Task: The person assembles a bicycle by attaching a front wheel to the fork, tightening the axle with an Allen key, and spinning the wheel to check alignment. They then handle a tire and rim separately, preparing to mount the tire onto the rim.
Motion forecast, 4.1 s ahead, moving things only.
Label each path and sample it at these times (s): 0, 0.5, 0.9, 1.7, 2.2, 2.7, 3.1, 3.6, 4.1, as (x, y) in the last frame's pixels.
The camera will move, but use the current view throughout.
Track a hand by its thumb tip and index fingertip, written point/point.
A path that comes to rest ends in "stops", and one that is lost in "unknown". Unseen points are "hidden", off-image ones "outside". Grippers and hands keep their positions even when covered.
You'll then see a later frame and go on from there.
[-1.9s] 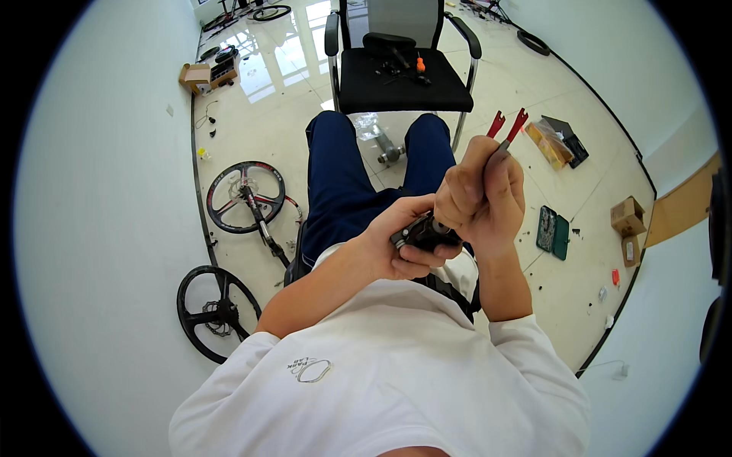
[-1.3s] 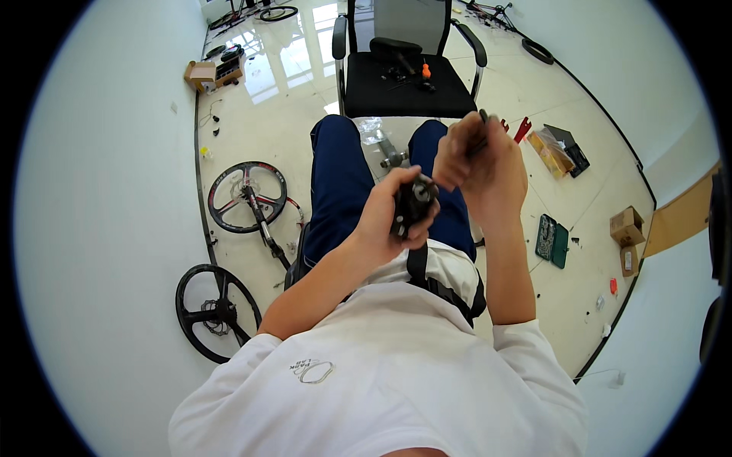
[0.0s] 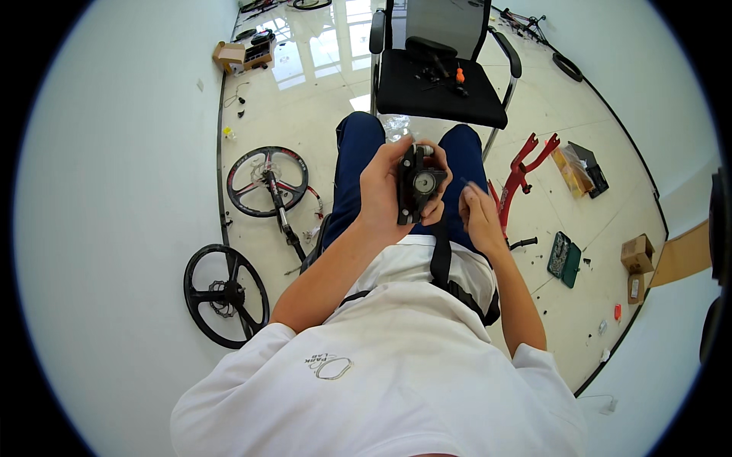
black disc brake caliper: (419, 184) (424, 185) (428, 188) (418, 167) (395, 161) (394, 157) (404, 164) (429, 180) (451, 208)
L-shaped Allen key: (469, 198) (449, 184) (448, 188) (430, 151) (511, 143) (455, 189) (445, 195) (449, 211) (471, 234)
left hand: (404, 136)/(440, 162) (415, 140)/(440, 168) (419, 144)/(445, 170) (404, 125)/(429, 154) (381, 120)/(406, 142) (368, 105)/(404, 129) (375, 106)/(419, 141) (410, 129)/(435, 160) (448, 192)/(460, 202)
right hand: (466, 189)/(464, 201) (454, 192)/(452, 189) (454, 198)/(457, 189) (440, 186)/(441, 173) (513, 144)/(507, 154) (467, 185)/(471, 216) (456, 189)/(464, 220) (454, 189)/(459, 219) (461, 204)/(471, 225)

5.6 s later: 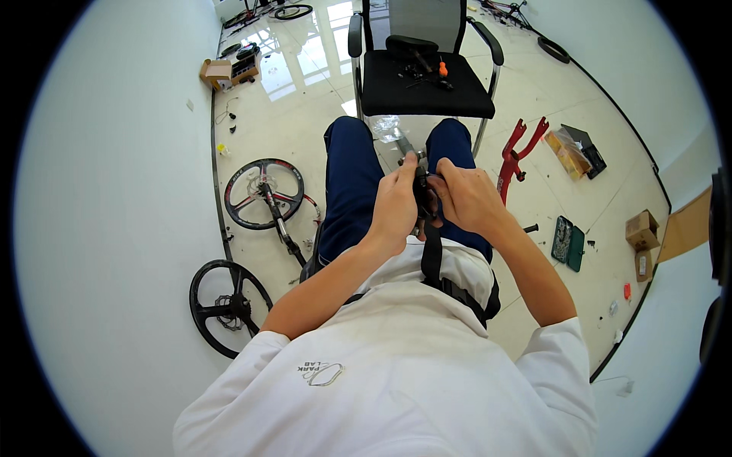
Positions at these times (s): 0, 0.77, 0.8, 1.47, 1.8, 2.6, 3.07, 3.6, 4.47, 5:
black disc brake caliper: (423, 192) (419, 191) (415, 189) (422, 212) (423, 221) (434, 246) (426, 233) (413, 188) (436, 182) (412, 182)
L-shaped Allen key: (433, 177) (449, 189) (448, 188) (446, 210) (449, 238) (446, 259) (434, 244) (442, 188) (470, 157) (492, 152)
left hand: (409, 155)/(433, 188) (417, 139)/(434, 175) (415, 137)/(433, 174) (421, 160)/(435, 200) (437, 168)/(445, 212) (463, 197)/(459, 240) (437, 178)/(445, 230) (395, 154)/(426, 169) (421, 152)/(436, 155) (404, 141)/(425, 149)
right hand: (430, 182)/(445, 182) (440, 199)/(441, 195) (440, 199)/(439, 194) (441, 231)/(446, 225) (465, 242)/(451, 170) (432, 266)/(440, 180) (416, 251)/(448, 178) (436, 196)/(449, 171) (470, 170)/(466, 184) (474, 162)/(472, 170)

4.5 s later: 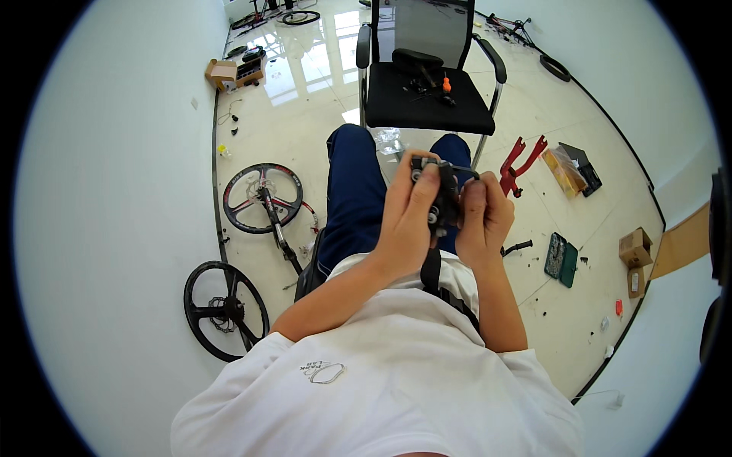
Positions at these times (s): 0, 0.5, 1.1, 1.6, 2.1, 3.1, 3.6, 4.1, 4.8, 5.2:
black disc brake caliper: (440, 197) (417, 196) (434, 194) (426, 186) (424, 199) (427, 230) (426, 210) (421, 215) (405, 211) (387, 168)
L-shaped Allen key: (472, 175) (494, 171) (488, 174) (473, 185) (473, 198) (487, 226) (487, 213) (490, 227) (466, 177) (448, 170)
left hand: (428, 168)/(441, 172) (411, 157)/(430, 165) (436, 187)/(432, 170) (441, 190)/(435, 173) (442, 203)/(439, 178) (444, 224)/(437, 241) (440, 208)/(432, 217) (443, 224)/(434, 223) (414, 189)/(420, 203) (405, 161)/(398, 176)
right hand: (473, 186)/(467, 200) (477, 179)/(474, 187) (478, 184)/(462, 183) (475, 195)/(469, 216) (478, 208)/(478, 223) (463, 224)/(476, 232) (460, 203)/(473, 215) (465, 214)/(469, 221) (502, 187)/(494, 182) (487, 212)/(489, 196)

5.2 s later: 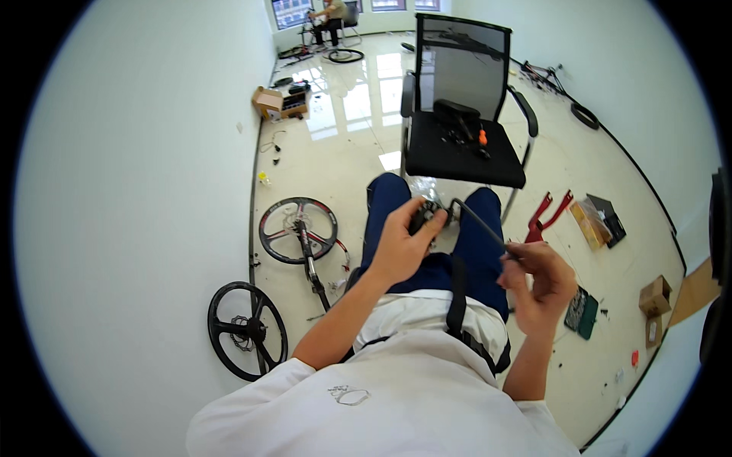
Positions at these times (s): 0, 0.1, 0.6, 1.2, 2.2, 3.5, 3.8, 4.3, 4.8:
black disc brake caliper: (427, 218) (432, 220) (434, 233) (450, 249) (433, 235) (422, 243) stops
L-shaped Allen key: (480, 224) (474, 234) (483, 203) (535, 188) (475, 240) (602, 186) (526, 212) (548, 217) (551, 214)
left hand: (442, 213)/(435, 226) (446, 217)/(438, 226) (445, 226)/(443, 231) (465, 255)/(456, 255) (403, 190)/(450, 223) (420, 216)/(434, 232) stops
right hand: (511, 262)/(513, 248) (484, 279)/(491, 263) (544, 210)/(522, 198) (532, 212)/(510, 214) (477, 235)/(472, 240) (592, 197)/(585, 195) (531, 218)/(524, 222) (554, 221)/(546, 225) (555, 219)/(546, 221)

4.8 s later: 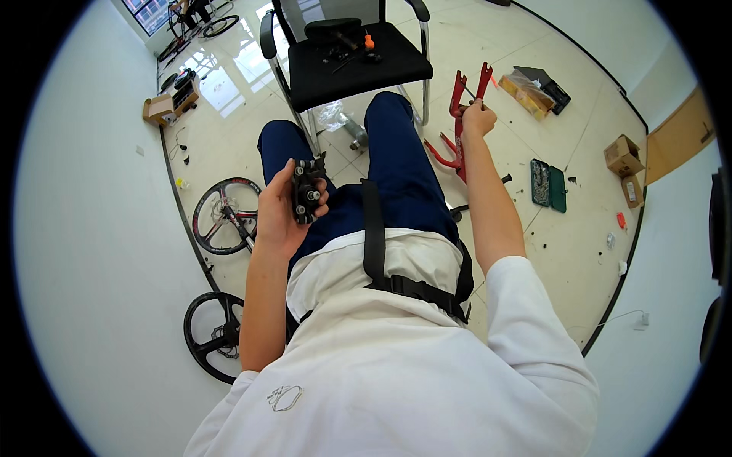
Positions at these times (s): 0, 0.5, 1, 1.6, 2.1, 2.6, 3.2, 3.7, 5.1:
black disc brake caliper: (307, 190) (302, 191) (300, 192) (311, 199) (312, 200) (313, 201) hidden hidden (313, 210)
L-shaped Allen key: (471, 95) (448, 98) (454, 83) (462, 76) (464, 78) (462, 77) (462, 77) (462, 77) (459, 71)
right hand: (477, 99)/(468, 104) (454, 102)/(452, 94) (445, 81)/(439, 79) (443, 77)/(444, 80) (453, 77)/(451, 75) (446, 77)/(444, 77) (445, 78)/(445, 78) (443, 78)/(445, 79) (449, 72)/(448, 71)

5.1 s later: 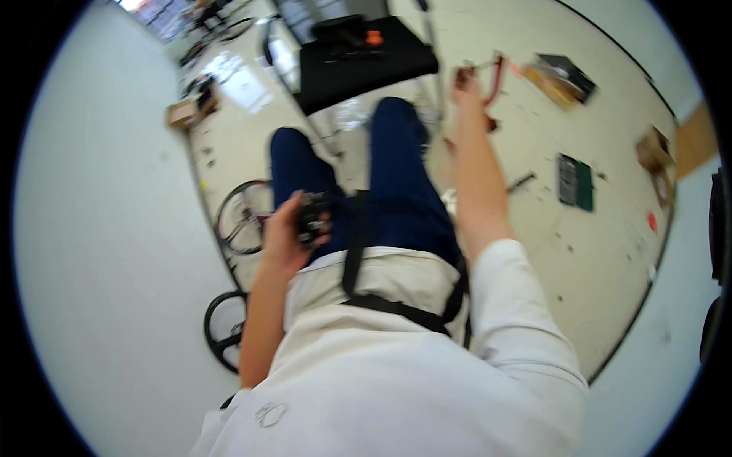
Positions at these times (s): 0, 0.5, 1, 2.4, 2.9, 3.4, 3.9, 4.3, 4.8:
black disc brake caliper: (311, 219) (327, 214) (328, 219) (327, 222) (328, 223) (319, 200) (343, 77) hidden hidden
L-shaped Allen key: (480, 66) (518, 71) (503, 70) (481, 77) (455, 86) (415, 105) hidden hidden hidden
left hand: (298, 192)/(321, 201) (316, 185)/(333, 201) (320, 191)/(339, 206) (318, 195)/(335, 207) (322, 194)/(338, 209) (310, 177)/(327, 187) (345, 78)/(343, 85) (302, 102)/(303, 102) (312, 268)/(311, 289)
right hand: (470, 67)/(469, 66) (506, 72)/(507, 67) (487, 75)/(491, 75) (459, 78)/(458, 82) (436, 91)/(436, 97) (427, 102)/(426, 103) (438, 56)/(438, 57) (423, 63)/(429, 54) (435, 54)/(443, 48)

